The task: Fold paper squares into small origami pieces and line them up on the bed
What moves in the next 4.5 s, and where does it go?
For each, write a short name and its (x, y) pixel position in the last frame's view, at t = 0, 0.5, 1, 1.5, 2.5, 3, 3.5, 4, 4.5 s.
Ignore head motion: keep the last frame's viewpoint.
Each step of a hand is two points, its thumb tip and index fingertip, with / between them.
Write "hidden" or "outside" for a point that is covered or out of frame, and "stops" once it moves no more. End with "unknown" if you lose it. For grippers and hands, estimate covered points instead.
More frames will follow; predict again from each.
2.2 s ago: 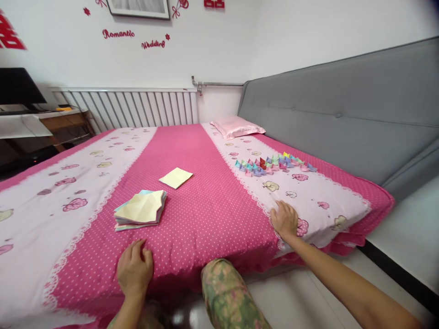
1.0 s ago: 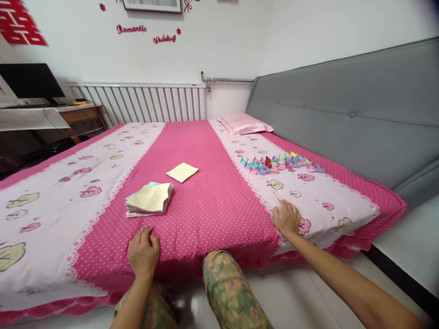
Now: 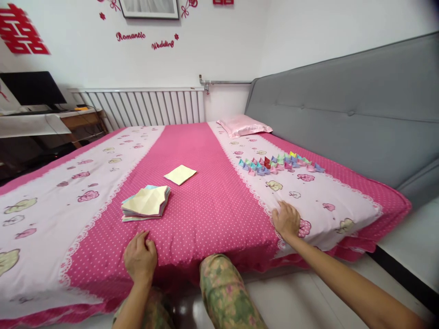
left hand: (148, 240)/(148, 231) (148, 240)/(149, 231) (148, 240)/(149, 231) (148, 240)/(149, 231) (148, 239)/(148, 230) (166, 240)/(168, 230) (194, 177)/(191, 173) (192, 180)/(186, 175) (188, 180)/(183, 178)
right hand: (276, 209)/(279, 201) (276, 209)/(279, 201) (276, 209)/(279, 201) (276, 209)/(279, 201) (276, 208)/(279, 201) (264, 194)/(270, 186) (213, 164)/(218, 157) (217, 174)/(219, 172) (218, 175)/(219, 173)

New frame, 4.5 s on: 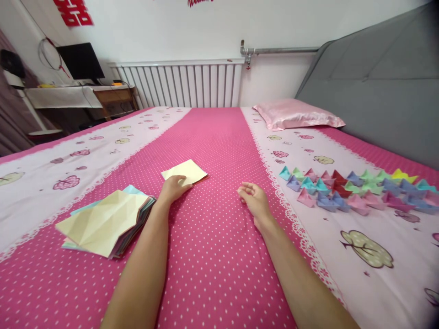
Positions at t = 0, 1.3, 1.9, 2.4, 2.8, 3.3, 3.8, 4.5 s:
pale yellow paper square: (185, 172) (185, 172) (185, 172) (185, 173) (185, 173) (227, 161) (243, 202) (241, 202)
left hand: (191, 184)/(186, 178) (185, 189)/(180, 182) (185, 190)/(181, 188) (185, 190)/(181, 188) (181, 186)/(181, 186) (214, 177)/(217, 178) (239, 211)/(239, 212) (239, 209)/(236, 193)
right hand: (239, 189)/(242, 184) (238, 189)/(241, 184) (238, 190)/(241, 185) (238, 190)/(240, 185) (238, 190)/(241, 185) (261, 174)/(265, 168) (250, 177)/(248, 172) (234, 197)/(242, 186)

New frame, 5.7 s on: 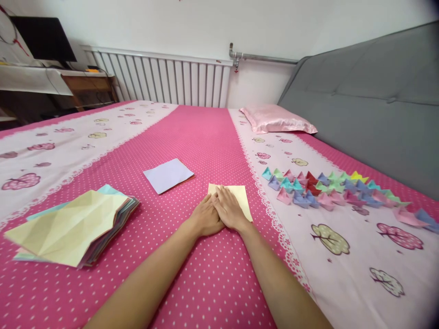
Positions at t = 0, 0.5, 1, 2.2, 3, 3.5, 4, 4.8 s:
pale yellow paper square: (230, 201) (228, 204) (230, 203) (217, 196) (218, 183) (221, 183) (214, 181) (214, 193)
left hand: (228, 219)/(231, 200) (219, 201)/(210, 187) (211, 189)/(208, 190) (210, 192)/(212, 187) (208, 188)/(217, 186) (215, 189)/(218, 181) (202, 178)/(203, 177) (211, 189)/(214, 185)
right hand: (213, 197)/(218, 187) (238, 192)/(249, 185) (240, 199)/(240, 191) (234, 200)/(226, 192) (235, 189)/(233, 190) (235, 183)/(242, 180) (230, 188)/(237, 178) (228, 201)/(220, 183)

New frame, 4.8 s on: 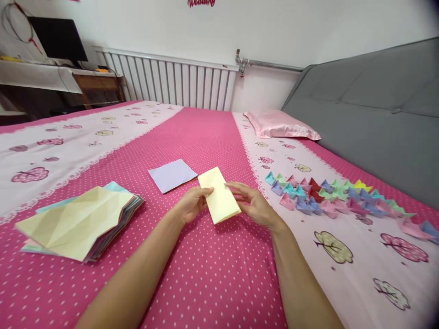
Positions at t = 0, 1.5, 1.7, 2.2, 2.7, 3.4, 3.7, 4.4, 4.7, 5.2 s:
pale yellow paper square: (219, 195) (225, 190) (227, 195) (209, 184) (213, 186) (232, 214) (234, 201) (228, 189) (228, 188) (223, 186)
left hand: (215, 190)/(218, 186) (226, 194)/(233, 195) (229, 204)/(233, 205) (213, 190)/(215, 187) (218, 193)/(220, 190) (233, 217)/(233, 222) (229, 198)/(227, 213) (222, 190)/(232, 192) (222, 188)/(233, 190) (214, 183)/(224, 182)
right hand: (232, 203)/(225, 185) (231, 188)/(236, 181) (228, 191)/(228, 191) (272, 173)/(245, 188) (270, 174)/(249, 170) (229, 196)/(227, 199) (239, 185)/(239, 190) (233, 192)/(232, 188) (233, 191)/(234, 180) (231, 191)/(236, 179)

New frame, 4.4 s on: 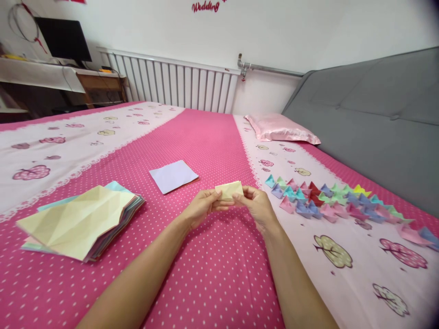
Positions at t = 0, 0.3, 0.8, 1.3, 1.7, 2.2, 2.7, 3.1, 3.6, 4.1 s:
pale yellow paper square: (229, 191) (229, 190) (224, 188) (217, 185) (215, 188) (215, 182) (218, 184) (218, 179) (220, 176) (227, 184)
left hand: (223, 192)/(233, 194) (224, 190)/(234, 192) (216, 184)/(225, 184) (218, 188)/(219, 180) (211, 182)/(217, 177) (218, 187)/(225, 182) (225, 196)/(229, 188) (222, 190)/(224, 188) (218, 187)/(219, 191) (208, 182)/(222, 177)
right hand: (234, 193)/(233, 190) (234, 193)/(236, 182) (233, 193)/(237, 181) (235, 194)/(227, 192) (234, 198)/(224, 194) (227, 195)/(226, 191) (230, 193)/(241, 185) (233, 190)/(233, 186) (236, 192)/(237, 186) (244, 188)/(250, 171)

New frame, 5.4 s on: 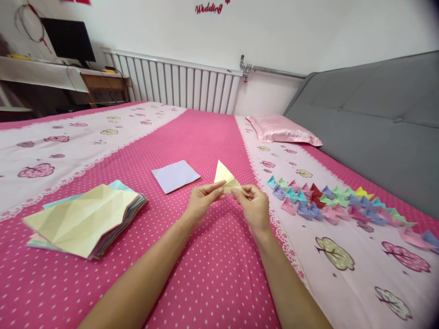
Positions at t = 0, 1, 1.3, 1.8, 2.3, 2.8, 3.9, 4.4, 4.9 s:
pale yellow paper square: (226, 179) (224, 181) (226, 191) (232, 202) (232, 203) (234, 204) (235, 199) stops
left hand: (225, 190)/(225, 182) (221, 188)/(222, 188) (226, 192)/(228, 193) (230, 199)/(231, 202) (230, 201)/(231, 204) (229, 198)/(232, 200) (229, 190)/(237, 189) (236, 201)/(238, 187) (218, 194)/(230, 180)
right hand: (236, 189)/(236, 192) (246, 183)/(244, 180) (240, 187)/(239, 180) (234, 193)/(234, 183) (236, 191)/(236, 182) (232, 201)/(228, 187) (231, 196)/(231, 186) (236, 196)/(229, 186) (242, 201)/(230, 191)

